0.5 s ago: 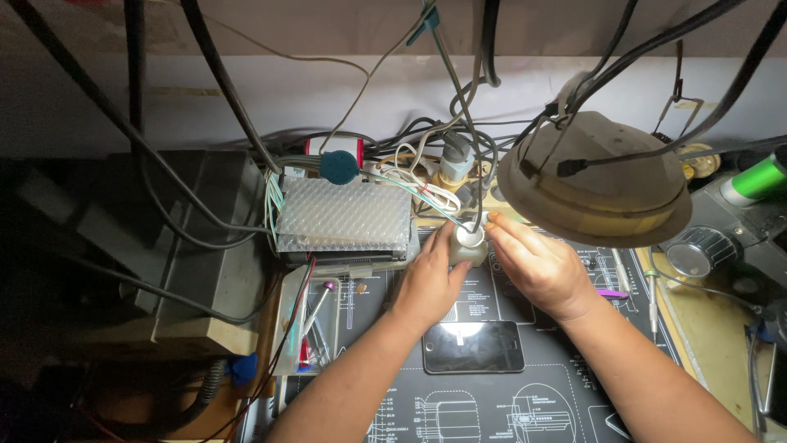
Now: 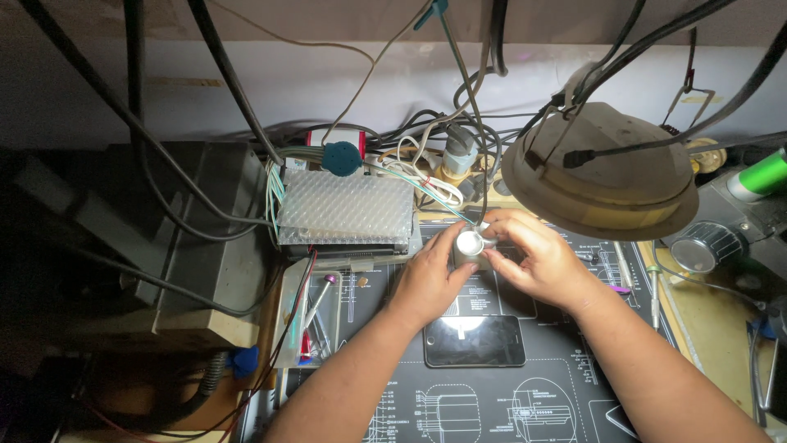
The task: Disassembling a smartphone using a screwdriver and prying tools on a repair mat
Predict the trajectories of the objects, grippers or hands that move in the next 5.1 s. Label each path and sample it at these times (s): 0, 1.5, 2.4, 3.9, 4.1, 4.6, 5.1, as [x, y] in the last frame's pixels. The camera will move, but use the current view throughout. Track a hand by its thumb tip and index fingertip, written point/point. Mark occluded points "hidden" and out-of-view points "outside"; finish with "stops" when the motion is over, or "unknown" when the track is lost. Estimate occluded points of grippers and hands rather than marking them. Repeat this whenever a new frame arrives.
metal pump cap with flip lid: [470, 242] [482, 235] stops
right hand: [485, 249]/[487, 235] [487, 254]/[491, 216] [492, 256]/[490, 207] [470, 253]/[500, 206] [484, 255]/[495, 207] [496, 268]/[466, 230] [463, 253]/[472, 204]

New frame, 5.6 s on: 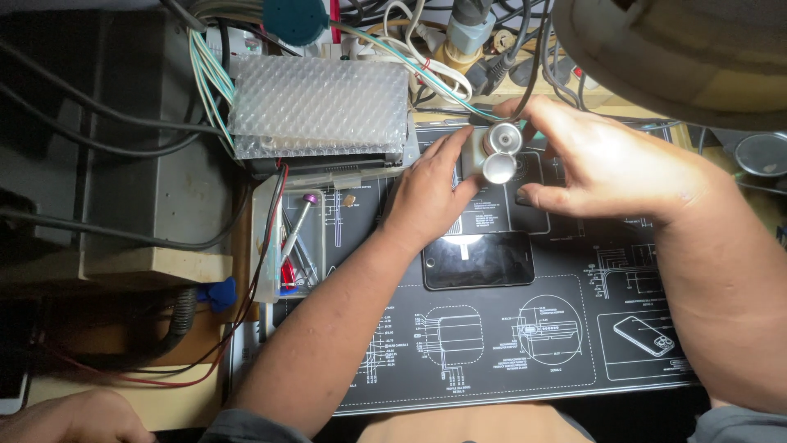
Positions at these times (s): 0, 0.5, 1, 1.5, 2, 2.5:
left hand: [482, 179]/[470, 128] [489, 178]/[467, 149] [479, 178]/[469, 129] stops
right hand: [529, 196]/[506, 121] [511, 164]/[514, 103] [487, 165]/[531, 118] [492, 157]/[523, 119] [505, 179]/[480, 139] [493, 164]/[475, 129]

